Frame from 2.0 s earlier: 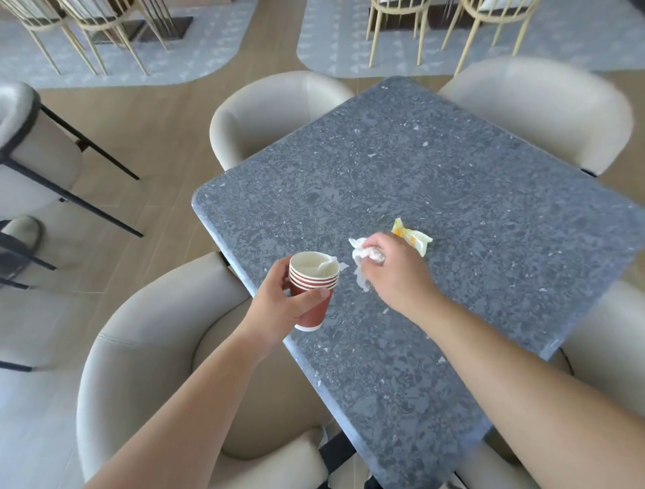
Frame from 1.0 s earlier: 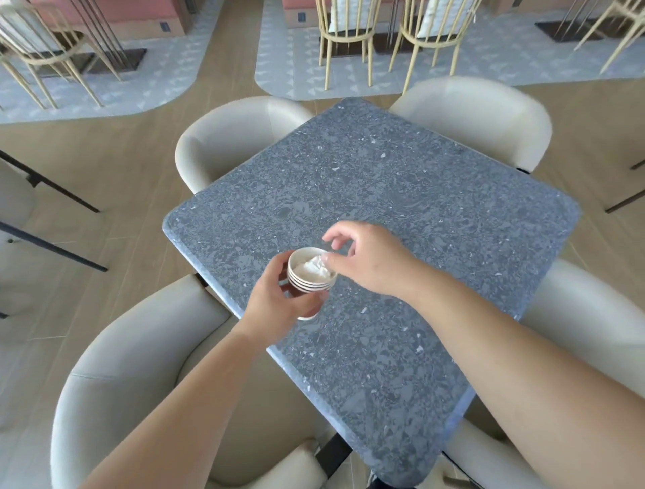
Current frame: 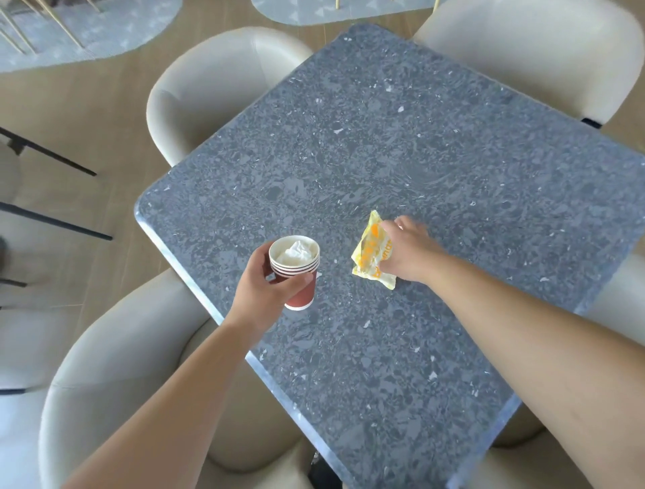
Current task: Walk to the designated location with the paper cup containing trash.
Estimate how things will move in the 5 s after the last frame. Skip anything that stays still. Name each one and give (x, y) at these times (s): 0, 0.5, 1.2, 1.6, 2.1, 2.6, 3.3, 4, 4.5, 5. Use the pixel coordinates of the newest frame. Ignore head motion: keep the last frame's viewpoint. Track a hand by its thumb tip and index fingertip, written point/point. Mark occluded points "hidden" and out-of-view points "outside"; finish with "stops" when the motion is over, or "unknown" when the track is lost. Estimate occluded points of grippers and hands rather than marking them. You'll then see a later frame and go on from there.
stack of red paper cups: (295, 273) (308, 273) (308, 302) (302, 341) (307, 330) (348, 303) (440, 304) (480, 485) outside hidden
crumpled white tissue: (296, 251) (310, 252) (311, 280) hidden hidden hidden hidden hidden hidden hidden
yellow snack wrapper: (374, 251) (368, 266) (316, 230) (276, 325) (295, 350) (357, 306) (485, 314) outside outside hidden
left hand: (311, 278)/(288, 246) (324, 278)/(301, 248) (330, 316)/(305, 270) (327, 346)/(299, 293) (346, 360)/(314, 294) (369, 317)/(328, 253) (455, 315)/(427, 256) outside/(484, 405) outside unknown
right hand: (379, 265)/(382, 228) (380, 267)/(378, 253) (347, 216)/(341, 218) (317, 305)/(310, 316) (335, 331)/(325, 356) (416, 266)/(393, 255) (559, 290)/(556, 275) outside unknown

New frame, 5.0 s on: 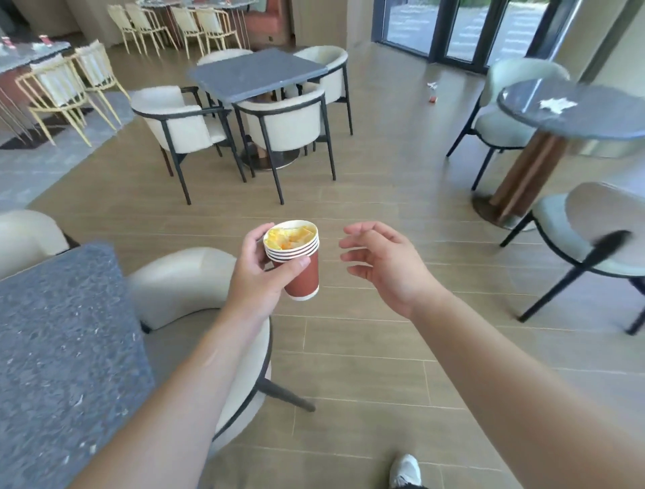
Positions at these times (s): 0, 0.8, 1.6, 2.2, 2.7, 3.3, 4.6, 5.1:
stack of red paper cups: (295, 260) (536, 198) (435, 111) (438, 92) (496, 68) (527, 62) (550, 59) (560, 60)
yellow snack wrapper: (290, 237) (540, 174) (436, 96) (440, 80) (499, 58) (530, 52) (553, 53) (562, 55)
large crumpled white napkin: (556, 105) (556, 105) (556, 105) (556, 105) (556, 105) (556, 105) (551, 102) (539, 119)
left hand: (306, 262)/(279, 227) (557, 198)/(523, 167) (442, 108)/(431, 94) (444, 90)/(436, 78) (502, 66)/(495, 56) (533, 59)/(526, 52) (556, 54)/(547, 57) (567, 56)/(556, 57)
right hand: (355, 237)/(345, 232) (611, 199)/(601, 192) (484, 103)/(479, 101) (472, 85)/(468, 83) (529, 66)/(527, 61) (558, 64)/(557, 62) (551, 97)/(558, 92) (556, 111)/(549, 112)

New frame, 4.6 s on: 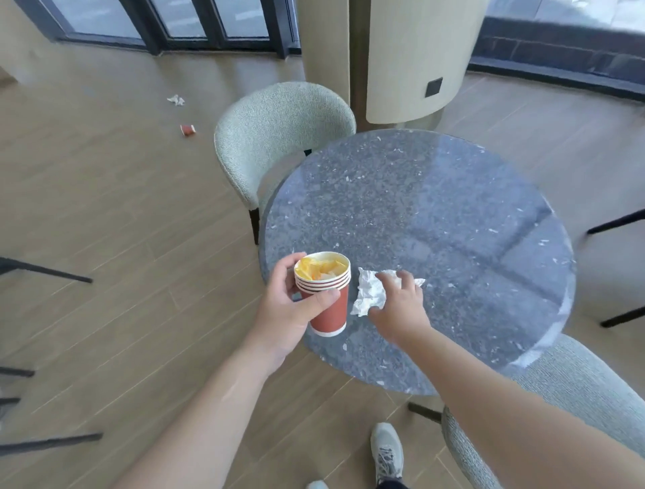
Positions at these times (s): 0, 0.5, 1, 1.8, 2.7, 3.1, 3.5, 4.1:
stack of red paper cups: (324, 294) (349, 266) (364, 259) (309, 419) outside hidden hidden hidden
yellow snack wrapper: (321, 268) (346, 243) (366, 239) hidden hidden hidden hidden hidden
large crumpled white napkin: (375, 289) (370, 315) (387, 209) (309, 358) outside hidden hidden hidden
left hand: (336, 299)/(311, 260) (364, 267)/(332, 237) (384, 270)/(358, 220) (337, 436)/(328, 353) unknown
right hand: (375, 307)/(378, 274) (396, 309)/(381, 302) (427, 201)/(408, 197) (322, 379)/(299, 355) unknown

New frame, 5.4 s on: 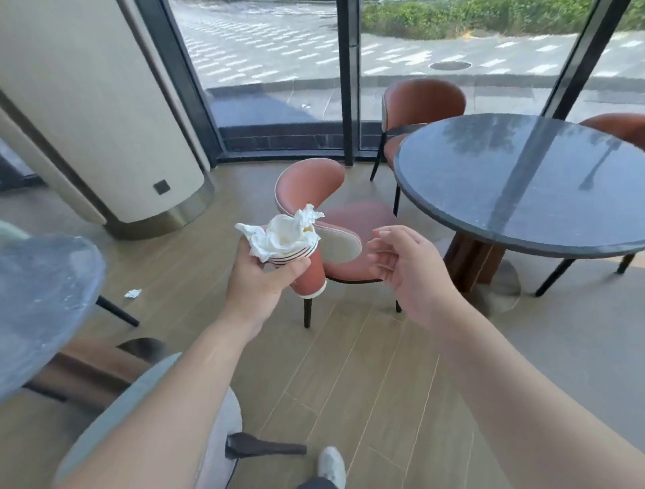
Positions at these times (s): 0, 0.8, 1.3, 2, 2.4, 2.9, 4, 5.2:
stack of red paper cups: (303, 269) (178, 197) (136, 197) (121, 141) (102, 154) (62, 155) (64, 210) (126, 283)
large crumpled white napkin: (282, 236) (163, 180) (118, 183) (98, 129) (79, 145) (43, 148) (50, 213) (116, 287)
left hand: (305, 262)/(280, 233) (181, 191)/(159, 181) (137, 189)/(114, 184) (119, 132)/(97, 132) (99, 144)/(80, 151) (60, 148)/(43, 152) (62, 206)/(49, 216) (126, 278)/(120, 289)
right hand: (381, 237)/(374, 235) (213, 167)/(204, 166) (167, 168)/(160, 168) (147, 124)/(143, 126) (129, 138)/(124, 137) (79, 136)/(76, 137) (79, 210)/(77, 210) (142, 286)/(141, 291)

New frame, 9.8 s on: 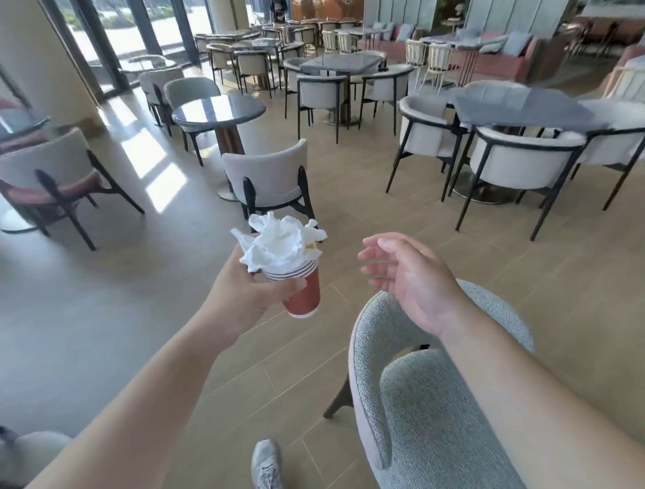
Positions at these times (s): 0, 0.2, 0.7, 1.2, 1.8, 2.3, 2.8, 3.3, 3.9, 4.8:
stack of red paper cups: (297, 285) (257, 235) (238, 158) (291, 114) (316, 85) (317, 61) (338, 57) (361, 47) (359, 40) (386, 30)
large crumpled white napkin: (277, 244) (245, 203) (230, 133) (287, 96) (314, 72) (317, 50) (339, 47) (360, 37) (359, 31) (387, 22)
left hand: (304, 287)/(286, 239) (260, 234)/(252, 198) (239, 154)/(239, 133) (293, 111)/(293, 97) (318, 83)/(317, 72) (318, 60)/(320, 50) (339, 55)/(342, 47) (361, 44)/(363, 39) (360, 37)/(362, 31) (388, 29)/(390, 23)
right hand: (380, 243)/(364, 243) (312, 192)/(299, 191) (270, 130)/(262, 128) (322, 96)/(317, 94) (340, 75)/(335, 73) (338, 57)/(334, 55) (356, 55)/(353, 53) (377, 41)/(374, 39) (374, 35)/(371, 33) (397, 29)/(395, 28)

